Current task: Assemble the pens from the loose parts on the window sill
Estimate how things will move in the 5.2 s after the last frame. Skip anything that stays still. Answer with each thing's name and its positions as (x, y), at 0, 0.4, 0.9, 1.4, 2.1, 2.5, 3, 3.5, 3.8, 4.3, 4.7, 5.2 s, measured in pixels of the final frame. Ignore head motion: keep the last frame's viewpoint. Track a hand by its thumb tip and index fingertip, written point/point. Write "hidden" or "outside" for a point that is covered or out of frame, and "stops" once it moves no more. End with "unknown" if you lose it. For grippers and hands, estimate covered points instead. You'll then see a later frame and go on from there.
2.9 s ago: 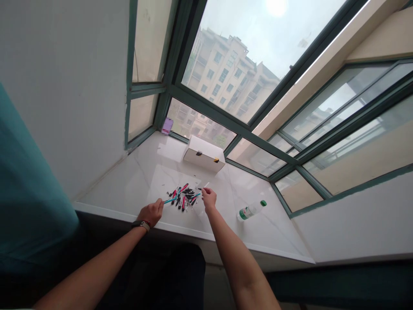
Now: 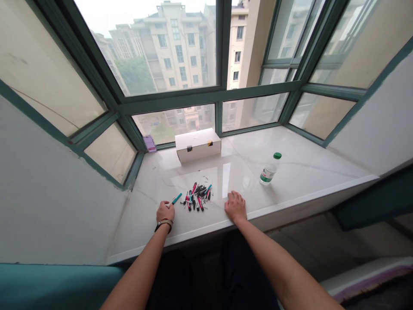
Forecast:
gray pen barrel: hidden hidden hidden hidden hidden (189, 205) (174, 206) (176, 204) stops
left hand: (171, 204)/(170, 203) (181, 214)/(179, 221) (196, 209)/(193, 214) (200, 204)/(197, 207) (201, 206)/(196, 208) (193, 211)/(190, 213) (180, 212)/(178, 215) (180, 209)/(178, 210) stops
right hand: (229, 202)/(228, 195) (229, 202)/(228, 196) (228, 202)/(228, 195) (228, 202)/(228, 195) (228, 202)/(228, 194) (228, 202)/(228, 194) (228, 202)/(228, 194) (207, 203)/(206, 203) (202, 203)/(200, 203) (201, 199)/(201, 201) (190, 195)/(191, 195) (170, 195)/(174, 196)

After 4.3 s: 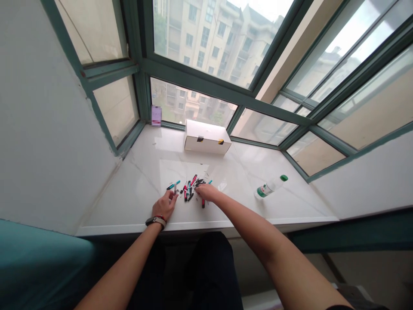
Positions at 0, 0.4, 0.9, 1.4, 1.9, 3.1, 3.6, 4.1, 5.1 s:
right hand: (200, 193)/(200, 195) (193, 186)/(194, 186) (177, 180)/(178, 181) (177, 180)/(178, 181) (193, 176)/(193, 176) (189, 193)/(188, 194) (188, 194)/(188, 194) (181, 178)/(181, 179) (180, 180)/(180, 181)

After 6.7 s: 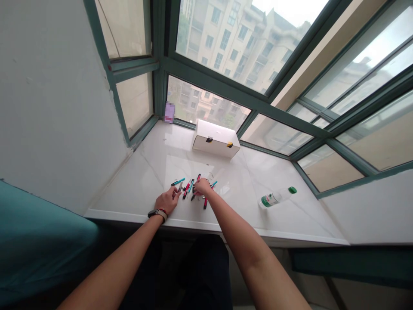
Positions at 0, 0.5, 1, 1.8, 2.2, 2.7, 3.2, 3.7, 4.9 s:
thin pen refill: hidden hidden (193, 175) (189, 173) (184, 179) (184, 180) hidden hidden hidden
right hand: (191, 185)/(194, 186) (198, 191)/(197, 188) (193, 179)/(196, 176) (185, 177)/(186, 177) (182, 183)/(183, 180) (184, 181)/(183, 180) (182, 180)/(181, 181) (182, 181)/(181, 183) (183, 183)/(183, 186)

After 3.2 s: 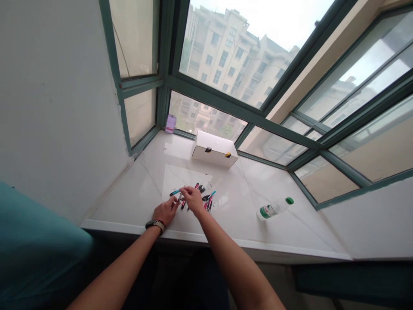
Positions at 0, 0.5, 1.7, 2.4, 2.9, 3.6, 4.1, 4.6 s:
gray pen barrel: (179, 199) (179, 198) (178, 201) (176, 200) (176, 197) (186, 184) (174, 205) (175, 204)
thin pen refill: hidden hidden hidden hidden (172, 187) (178, 174) (175, 196) (178, 197)
left hand: (179, 202)/(177, 202) (179, 201)/(178, 202) (179, 202)/(178, 202) (178, 201)/(178, 200) (181, 202)/(179, 201) (194, 194)/(193, 192) (175, 213)/(174, 211) (175, 213)/(173, 209)
right hand: (181, 189)/(180, 190) (181, 190)/(180, 192) (181, 192)/(182, 195) (182, 198)/(187, 191) (203, 218)/(201, 218) (164, 241)/(154, 234) (199, 219)/(199, 219) (200, 205)/(199, 204)

